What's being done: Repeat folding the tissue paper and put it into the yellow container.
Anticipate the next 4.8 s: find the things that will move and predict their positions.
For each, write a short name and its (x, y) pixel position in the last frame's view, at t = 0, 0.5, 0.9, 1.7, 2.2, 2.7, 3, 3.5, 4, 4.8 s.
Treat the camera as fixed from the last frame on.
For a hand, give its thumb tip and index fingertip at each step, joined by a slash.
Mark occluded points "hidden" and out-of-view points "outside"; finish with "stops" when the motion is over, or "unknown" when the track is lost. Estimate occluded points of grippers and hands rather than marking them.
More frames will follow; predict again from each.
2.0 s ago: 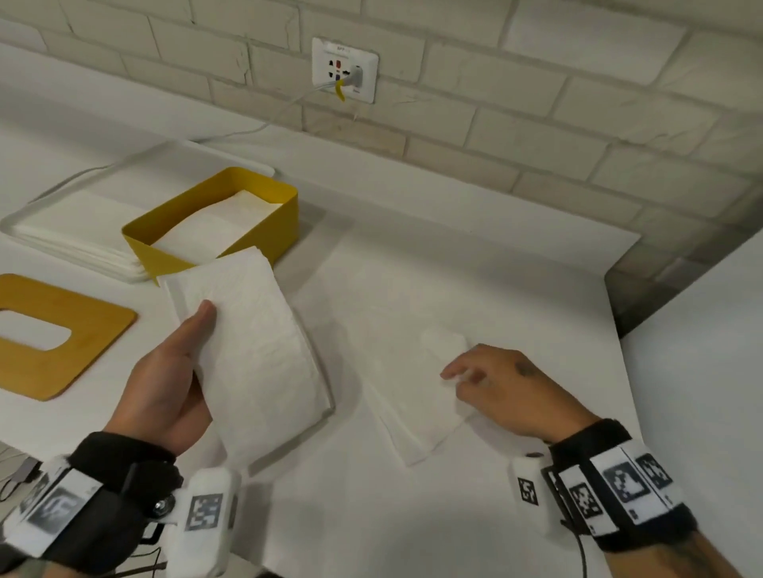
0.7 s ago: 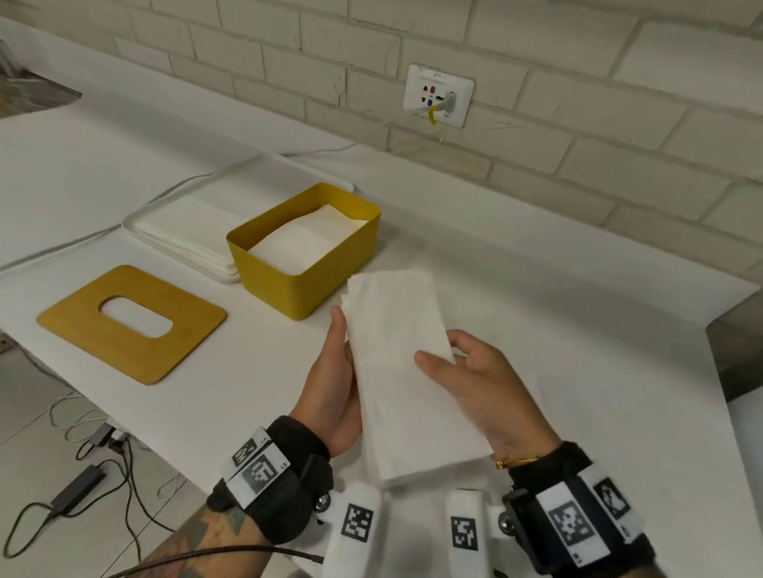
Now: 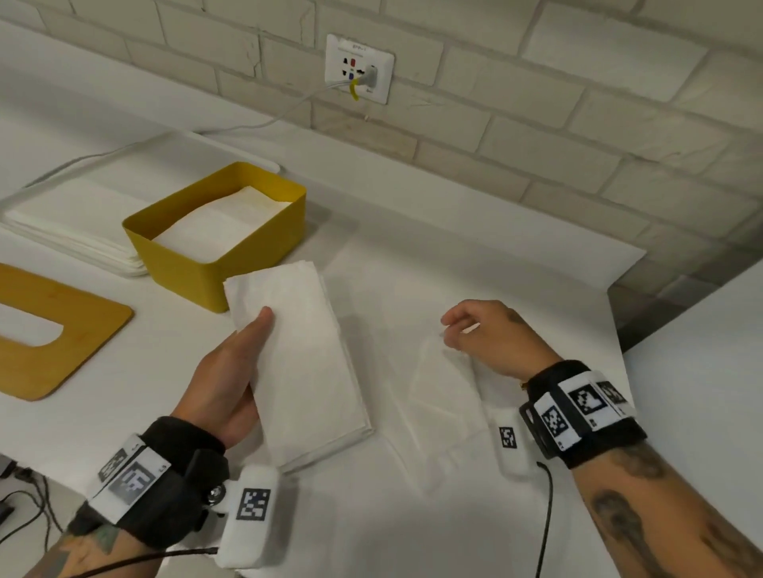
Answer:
thick stack of folded white tissues: (302, 364) (297, 361) (331, 342) (357, 372) (292, 335) (284, 357) (286, 357) (275, 296) (333, 385) (340, 389)
white tissue sheet: (302, 361) (297, 359) (331, 339) hidden hidden hidden hidden hidden hidden hidden
white tissue sheet: (441, 399) (448, 383) (426, 328) (356, 370) (292, 333) (284, 355) (286, 355) (305, 369) (325, 383) (340, 386)
white tissue sheet: (417, 459) (417, 459) (417, 459) (417, 459) (417, 459) (433, 404) (450, 361) (358, 302) (402, 349) (395, 338)
left hand: (269, 311)/(291, 311) (265, 308)/(285, 308) (309, 287)/(330, 285) (329, 310)/(359, 313) (248, 283)/(270, 283) (239, 303)/(262, 306) (240, 303)/(262, 307) (288, 327)/(319, 334) (295, 313)/(331, 324) (312, 328)/(334, 330)
right hand: (444, 336)/(441, 324) (461, 336)/(464, 317) (447, 278)/(427, 233) (362, 294)/(391, 276) (418, 370)/(430, 323) (441, 359)/(451, 361) (462, 327)/(465, 299) (450, 277)/(425, 249) (412, 301)/(407, 300) (411, 292)/(390, 269)

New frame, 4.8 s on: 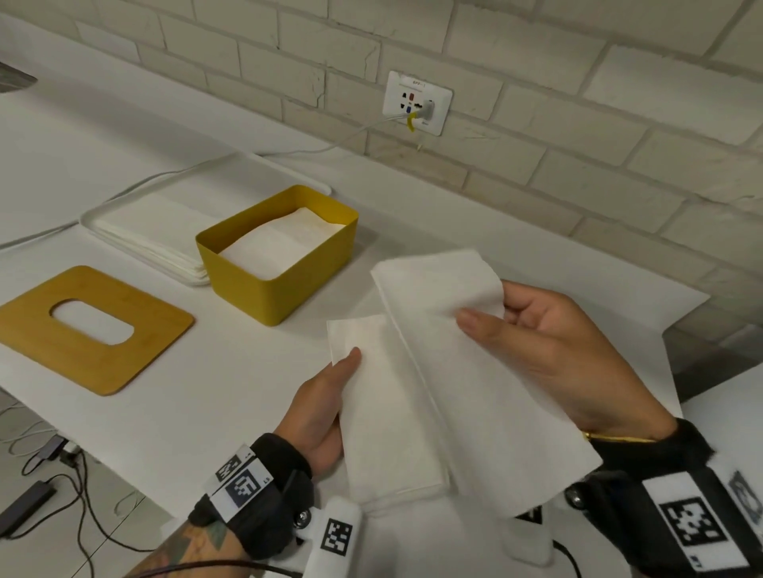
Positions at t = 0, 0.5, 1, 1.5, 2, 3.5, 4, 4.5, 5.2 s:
thick stack of folded white tissues: (383, 414) (358, 411) (362, 411) (374, 405) (380, 406) (408, 399) (375, 373) (313, 361) (224, 174)
white tissue sheet: (477, 381) (443, 396) (460, 396) (451, 397) (434, 386) (408, 397) (375, 371) (311, 358) (222, 170)
left hand: (360, 350)/(379, 353) (322, 326)/(392, 347) (392, 376)/(404, 360) (406, 381)/(396, 350) (398, 371)/(398, 348) (380, 340)/(407, 344) (348, 320)/(370, 322) (332, 360)/(338, 336) (239, 212)/(252, 203)
right hand: (472, 328)/(449, 302) (455, 333)/(453, 336) (486, 341)/(476, 334) (447, 340)/(449, 342) (460, 352)/(458, 357) (412, 368)/(412, 358) (415, 447)/(432, 411) (378, 280)/(377, 277) (349, 196)/(337, 192)

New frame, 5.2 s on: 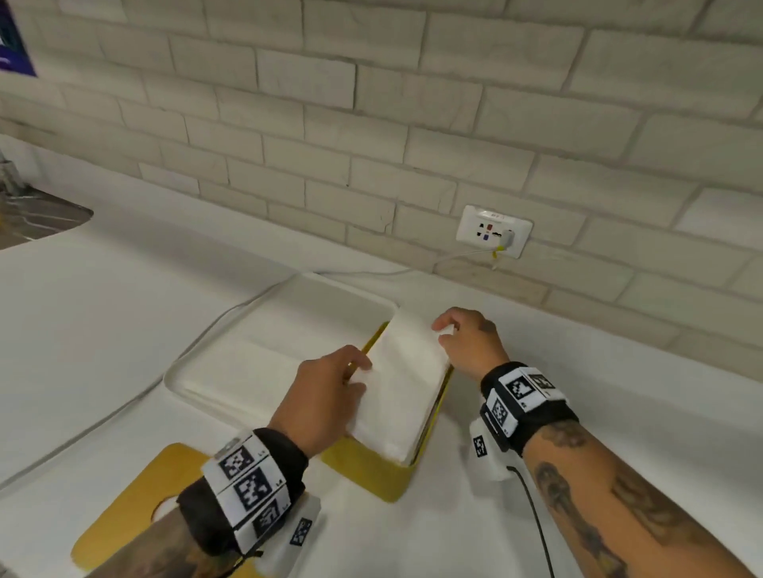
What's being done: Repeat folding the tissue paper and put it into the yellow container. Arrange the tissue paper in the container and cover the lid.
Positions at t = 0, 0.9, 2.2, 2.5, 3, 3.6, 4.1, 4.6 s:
thick stack of folded white tissues: (402, 386) (351, 348) (308, 389) (308, 389) (308, 389) (308, 389) (308, 389) hidden
white tissue sheet: (402, 384) (351, 346) (308, 387) (308, 387) (308, 387) (308, 387) hidden hidden
bunch of folded white tissues: (244, 375) (244, 375) (244, 375) (244, 375) (269, 391) (296, 311) (384, 381) (383, 388)
left hand: (359, 379)/(371, 368) (395, 460)/(392, 444) (293, 342)/(312, 340) (276, 372)/(299, 352) (277, 366)/(283, 364) (305, 297)/(313, 285) (365, 364)/(368, 329) (360, 356)/(381, 336)
right hand: (451, 336)/(435, 331) (386, 401)/(375, 408) (413, 402)/(440, 363) (414, 415)/(434, 375) (414, 416)/(439, 377) (348, 341)/(372, 313) (421, 365)/(430, 348) (422, 385)/(433, 361)

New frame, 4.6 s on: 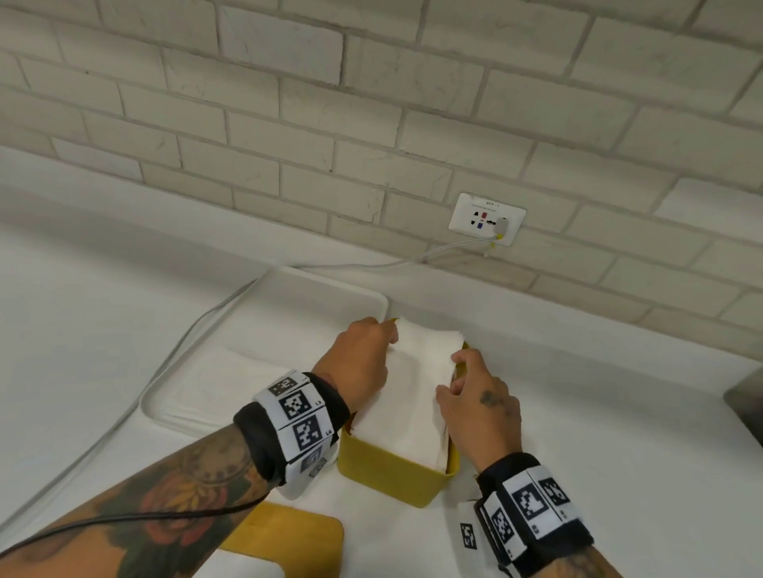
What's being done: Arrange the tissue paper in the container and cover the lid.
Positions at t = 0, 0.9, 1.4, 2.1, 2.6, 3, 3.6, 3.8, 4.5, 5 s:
bunch of folded white tissues: (221, 385) (221, 385) (221, 385) (272, 411) (277, 372) (371, 353) (417, 387) (415, 392) (408, 372) (402, 396)
left hand: (377, 358)/(395, 335) (387, 379)/(409, 384) (257, 386)/(280, 359) (263, 381)/(271, 379) (288, 361)/(277, 359) (381, 323)/(395, 307) (387, 400)/(381, 340) (385, 403)/(387, 380) (432, 463)/(404, 467) (429, 484)/(407, 467)
right hand: (445, 382)/(452, 356) (395, 440)/(397, 457) (402, 444)/(389, 440) (401, 444)/(390, 438) (384, 435)/(380, 413) (398, 354)/(396, 335) (453, 370)/(472, 343) (447, 374)/(461, 350) (413, 380)/(407, 370) (412, 368)/(402, 350)

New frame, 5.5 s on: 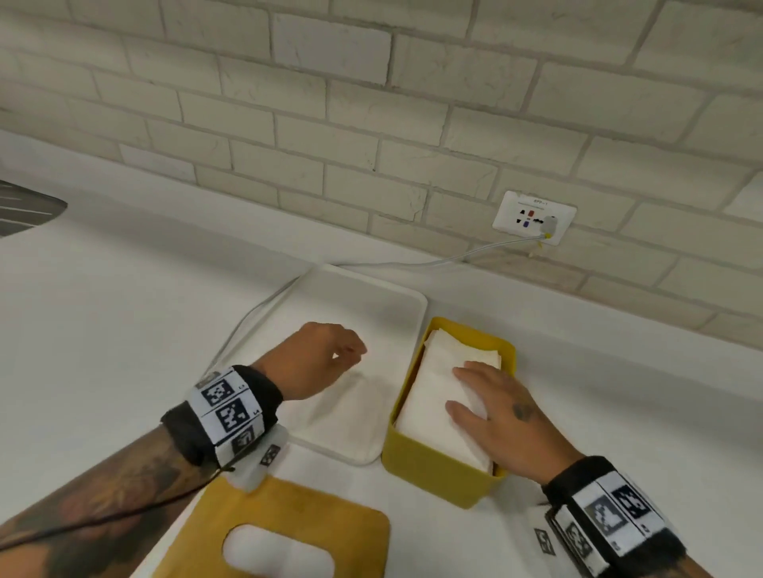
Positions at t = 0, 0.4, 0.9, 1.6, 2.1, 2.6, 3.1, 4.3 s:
bunch of folded white tissues: (330, 408) (330, 408) (324, 410) (404, 339) (460, 317) (463, 392) (456, 393) (451, 406)
left hand: (357, 350)/(367, 348) (328, 392)/(346, 368) (319, 395)/(332, 382) (397, 300)/(410, 285) (445, 301)/(433, 253) (439, 400)/(440, 344) (427, 393)/(439, 370) (382, 367)/(400, 354)
right hand: (449, 401)/(452, 365) (447, 412)/(447, 374) (446, 413)/(444, 376) (413, 349)/(424, 326) (478, 318)/(477, 297) (489, 376)/(501, 339) (470, 380)/(481, 356) (448, 375)/(452, 350)

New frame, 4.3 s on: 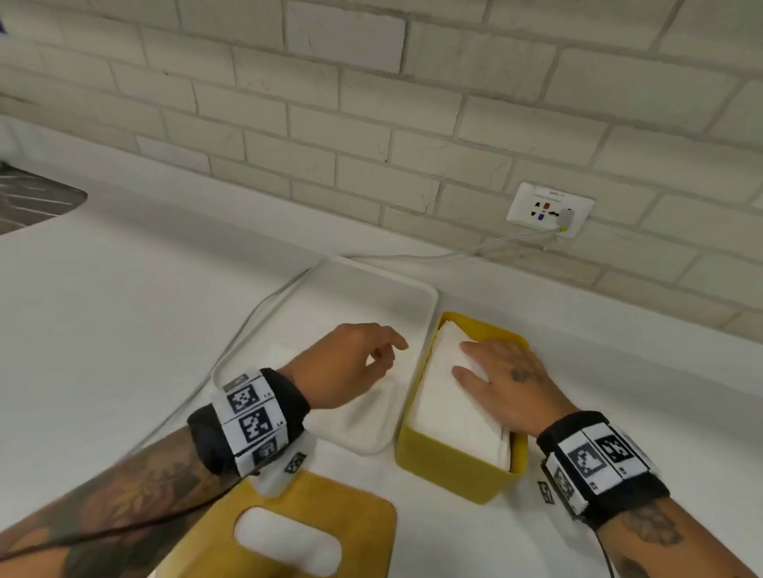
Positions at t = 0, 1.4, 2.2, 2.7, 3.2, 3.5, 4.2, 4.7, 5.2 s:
yellow container: (464, 410) (464, 410) (464, 410) (495, 413) (540, 481) (523, 474) stops
bunch of folded white tissues: (328, 411) (442, 363) (471, 394) (492, 394) (492, 394) (543, 461) (534, 457) (523, 456) (523, 454)
left hand: (390, 358)/(409, 346) (441, 336)/(437, 325) (445, 407)/(442, 394) (421, 446)/(446, 451) (502, 436)/(480, 425) (530, 500)/(538, 463) (493, 442)/(509, 456) (469, 424)/(498, 406) (482, 460)/(464, 466)
right hand: (457, 368)/(461, 343) (486, 319)/(496, 289) (495, 344)/(499, 323) (560, 361)/(546, 369) (635, 532)/(646, 511) (568, 525)/(559, 482) (586, 490)/(579, 494) (585, 486)/(574, 468) (584, 506)/(558, 518)

